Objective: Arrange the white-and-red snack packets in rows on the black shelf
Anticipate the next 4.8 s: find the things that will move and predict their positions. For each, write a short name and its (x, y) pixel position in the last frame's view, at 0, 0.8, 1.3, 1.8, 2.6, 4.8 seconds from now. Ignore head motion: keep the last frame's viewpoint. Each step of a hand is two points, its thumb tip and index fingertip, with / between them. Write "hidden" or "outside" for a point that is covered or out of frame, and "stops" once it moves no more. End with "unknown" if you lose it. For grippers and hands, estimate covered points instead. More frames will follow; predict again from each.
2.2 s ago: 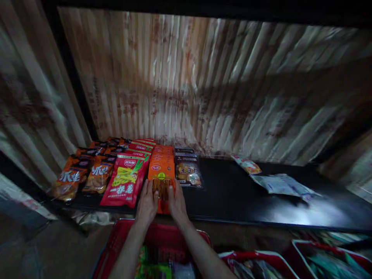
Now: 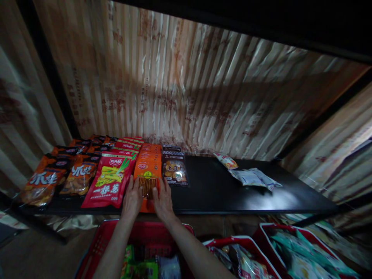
green snack packet: (143, 270) (143, 270) (143, 270) (146, 277) outside outside
left hand: (140, 186)/(139, 177) (140, 190)/(142, 181) outside/(173, 276) unknown
right hand: (156, 188)/(160, 179) (179, 233)/(178, 217) outside (191, 277)/(181, 262) (182, 278)/(174, 264) outside/(161, 271)

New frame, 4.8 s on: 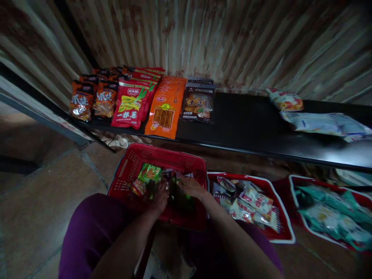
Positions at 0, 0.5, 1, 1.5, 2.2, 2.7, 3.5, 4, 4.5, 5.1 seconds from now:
brown checkered potato-slice packet: (170, 182) (168, 188) (203, 208) (201, 196) (187, 179) (191, 159) (195, 168) (185, 168) (184, 166) (188, 166)
right hand: (176, 182)/(174, 176) (165, 207)/(167, 180) (232, 190)/(214, 182) (226, 171)/(217, 172) (221, 161)/(215, 163) (227, 163)/(221, 157) (229, 163)/(229, 163) (219, 163)/(218, 164) (222, 161)/(219, 161) (228, 161)/(222, 160)

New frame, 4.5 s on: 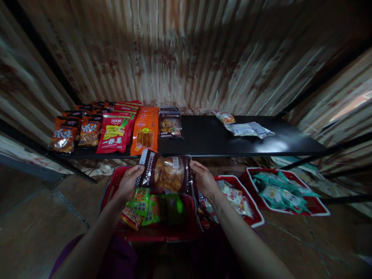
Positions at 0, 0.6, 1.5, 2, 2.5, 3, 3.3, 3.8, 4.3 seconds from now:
brown checkered potato-slice packet: (166, 174) (168, 173) (154, 178) (155, 181) (167, 196) (177, 196) (178, 179) (178, 175) (174, 170)
left hand: (146, 167)/(147, 168) (150, 172)/(150, 170) (137, 158)/(136, 158) (137, 159)/(136, 159) (155, 168)/(154, 167) (163, 165)/(162, 165) (163, 164)/(164, 158) (170, 170)/(169, 161) (165, 168)/(165, 158)
right hand: (189, 164)/(189, 165) (192, 163)/(191, 164) (176, 181)/(176, 176) (184, 174)/(178, 172) (179, 181)/(175, 175) (186, 174)/(188, 176) (194, 167)/(196, 168) (194, 164)/(195, 163) (188, 165)/(190, 164)

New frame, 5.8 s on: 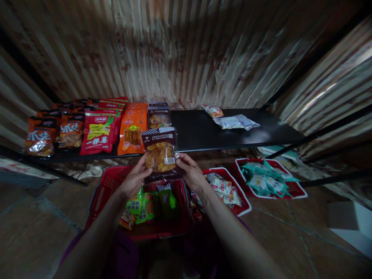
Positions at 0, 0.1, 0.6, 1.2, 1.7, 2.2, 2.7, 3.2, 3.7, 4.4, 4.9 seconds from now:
brown checkered potato-slice packet: (161, 154) (162, 155) (163, 154) (163, 152) (164, 156) (166, 157) (169, 159) (158, 170) (158, 172) (160, 171) (165, 167)
left hand: (152, 168)/(150, 152) (155, 171)/(151, 152) (157, 171)/(153, 151) (151, 164)/(149, 150) (156, 170)/(155, 151) (168, 180)/(166, 160) (147, 161)/(148, 156) (145, 159)/(145, 156) (145, 158)/(145, 157) (146, 158)/(146, 157) (155, 167)/(158, 162)
right hand: (177, 161)/(178, 158) (177, 161)/(178, 157) (178, 159)/(178, 155) (178, 157)/(177, 155) (176, 161)/(176, 150) (174, 168)/(166, 155) (176, 163)/(173, 155) (169, 169)/(165, 163) (173, 160)/(173, 159) (175, 158)/(172, 158) (181, 155)/(178, 155)

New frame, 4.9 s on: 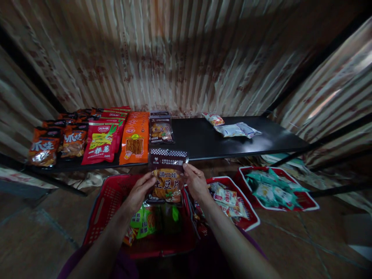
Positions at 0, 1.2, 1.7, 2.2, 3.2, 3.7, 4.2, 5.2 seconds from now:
brown checkered potato-slice packet: (167, 178) (163, 165) (175, 160) (176, 157) (173, 155) (169, 154) (170, 157) (166, 159)
left hand: (157, 178)/(160, 172) (154, 167)/(156, 165) (169, 176)/(168, 164) (168, 169)/(166, 159) (165, 168)/(165, 158) (165, 169)/(164, 164) (163, 170)/(162, 163) (162, 173)/(160, 164)
right hand: (184, 165)/(180, 165) (177, 173)/(172, 170) (189, 167)/(187, 163) (188, 173)/(190, 169) (174, 180)/(178, 179) (181, 174)/(180, 178) (188, 173)/(190, 173) (187, 174)/(190, 173)

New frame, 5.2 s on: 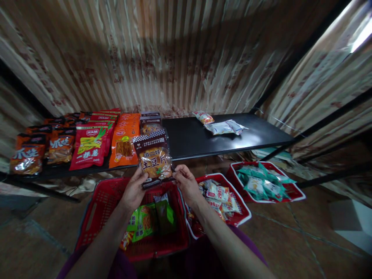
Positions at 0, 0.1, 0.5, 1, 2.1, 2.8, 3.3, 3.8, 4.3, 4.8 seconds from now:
brown checkered potato-slice packet: (154, 159) (154, 159) (154, 158) (155, 158) (158, 167) (159, 149) (153, 131) (153, 135) stops
left hand: (150, 174)/(148, 164) (149, 173)/(148, 164) (149, 173)/(148, 163) (150, 173)/(150, 163) (153, 174)/(153, 169) (150, 167)/(146, 158) (146, 150)/(143, 140) (149, 154)/(146, 143) (150, 156)/(147, 144) (151, 158)/(147, 146)
right hand: (174, 173)/(178, 172) (174, 173)/(177, 171) (174, 170)/(172, 168) (174, 169)/(174, 165) (173, 171)/(175, 172) (174, 158)/(177, 157) (165, 139)/(168, 139) (163, 140)/(165, 141) (165, 142)/(166, 143) (166, 142)/(166, 144)

